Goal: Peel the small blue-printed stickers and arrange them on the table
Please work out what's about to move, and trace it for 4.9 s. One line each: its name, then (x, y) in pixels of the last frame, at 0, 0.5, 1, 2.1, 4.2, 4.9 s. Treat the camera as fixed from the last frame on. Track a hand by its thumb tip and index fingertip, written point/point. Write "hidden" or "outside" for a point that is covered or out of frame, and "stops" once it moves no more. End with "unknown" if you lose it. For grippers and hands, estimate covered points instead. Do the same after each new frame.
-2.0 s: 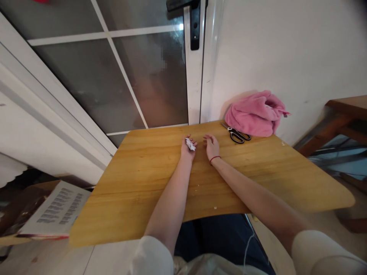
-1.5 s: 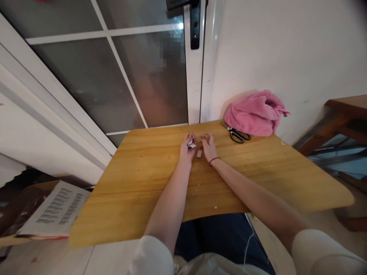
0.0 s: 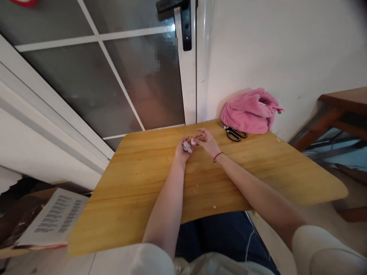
stack of small blue-printed stickers: (187, 147) (192, 147) hidden (197, 145) (199, 142) (200, 142)
left hand: (184, 138)/(187, 137) (190, 139)/(190, 137) (201, 140)/(201, 139) (199, 146)/(200, 137) (198, 146)/(196, 138) (198, 146)/(196, 137)
right hand: (194, 140)/(197, 132) (196, 141)/(196, 135) (195, 138)/(191, 142) (196, 136)/(196, 136) (204, 131)/(198, 131) (203, 131)/(197, 131)

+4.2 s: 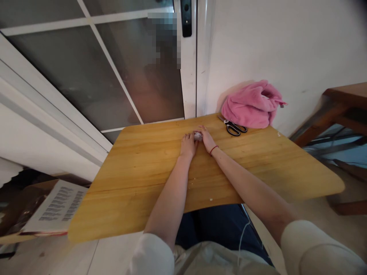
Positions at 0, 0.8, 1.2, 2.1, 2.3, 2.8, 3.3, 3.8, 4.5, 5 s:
right hand: (203, 125)/(197, 125) (202, 125)/(196, 125) (203, 124)/(196, 125) (204, 128)/(201, 127) (204, 130)/(199, 130) (199, 142)/(194, 134) (205, 142)/(201, 135) (206, 143)/(203, 133) (202, 145)/(200, 133) (202, 144)/(199, 134)

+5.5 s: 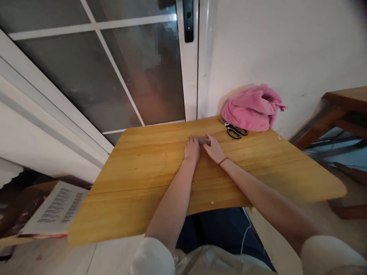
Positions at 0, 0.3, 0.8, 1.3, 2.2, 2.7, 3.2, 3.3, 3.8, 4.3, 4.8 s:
left hand: (197, 144)/(196, 138) (199, 144)/(198, 138) (199, 143)/(199, 139) (197, 143)/(199, 139) (199, 144)/(201, 139) (199, 144)/(198, 135) (198, 143)/(196, 141) (198, 144)/(196, 141) (197, 144)/(197, 141) (198, 145)/(198, 142) (201, 137)/(198, 136)
right hand: (205, 144)/(204, 133) (204, 144)/(205, 133) (205, 145)/(203, 135) (205, 144)/(202, 137) (203, 148)/(203, 138) (204, 147)/(203, 138) (203, 144)/(203, 141) (203, 144)/(203, 141) (201, 145)/(202, 140) (202, 145)/(201, 142) (203, 139)/(203, 136)

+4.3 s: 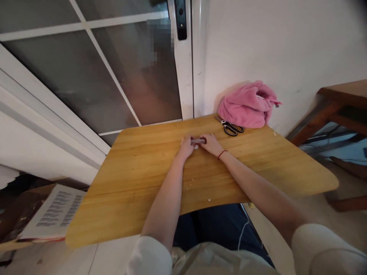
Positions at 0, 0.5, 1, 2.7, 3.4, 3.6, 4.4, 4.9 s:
stack of small blue-printed stickers: (197, 141) (197, 135) (193, 139) (192, 140) (175, 141) (176, 140) (179, 141) (192, 141)
small white sticker strip: (196, 147) (196, 147) hidden hidden (193, 147) (193, 147) (196, 135) hidden
left hand: (195, 143)/(195, 140) (198, 135)/(195, 134) (191, 134)/(192, 135) unknown

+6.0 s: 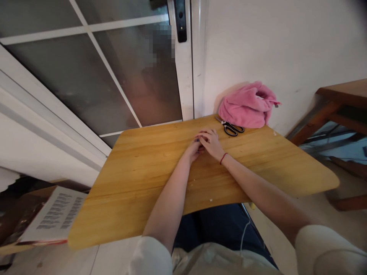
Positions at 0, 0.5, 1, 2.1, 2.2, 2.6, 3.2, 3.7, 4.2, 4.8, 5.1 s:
left hand: (207, 141)/(204, 141) (200, 138)/(197, 141) (194, 133)/(197, 139) (198, 136)/(203, 136) (198, 136)/(203, 136) (198, 140)/(203, 136) (198, 138)/(203, 133) (198, 138)/(198, 132) (198, 137)/(198, 136) (200, 142)/(200, 139) (203, 143)/(203, 137)
right hand: (199, 137)/(195, 137) (198, 139)/(192, 139) (193, 152)/(192, 138) (195, 150)/(194, 142) (195, 151)/(194, 143) (195, 147)/(193, 143) (196, 146)/(194, 141) (196, 145)/(195, 141) (200, 139)/(198, 139) (201, 141)/(201, 141) (202, 142)/(201, 140)

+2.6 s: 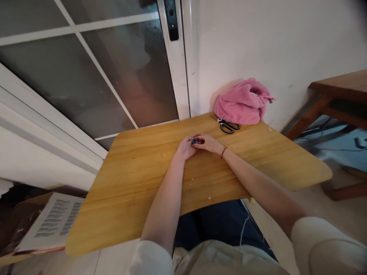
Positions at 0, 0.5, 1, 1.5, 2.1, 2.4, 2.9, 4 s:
left hand: (194, 139)/(199, 134) (195, 137)/(199, 131) (195, 137)/(195, 131) (195, 136)/(195, 135) (197, 141)/(197, 138) (199, 141)/(200, 136) (198, 141)/(199, 135) (193, 143)/(194, 140)
right hand: (192, 146)/(190, 142) (193, 145)/(191, 140) (193, 144)/(192, 140) (196, 138)/(195, 138) (198, 140)/(198, 140) stops

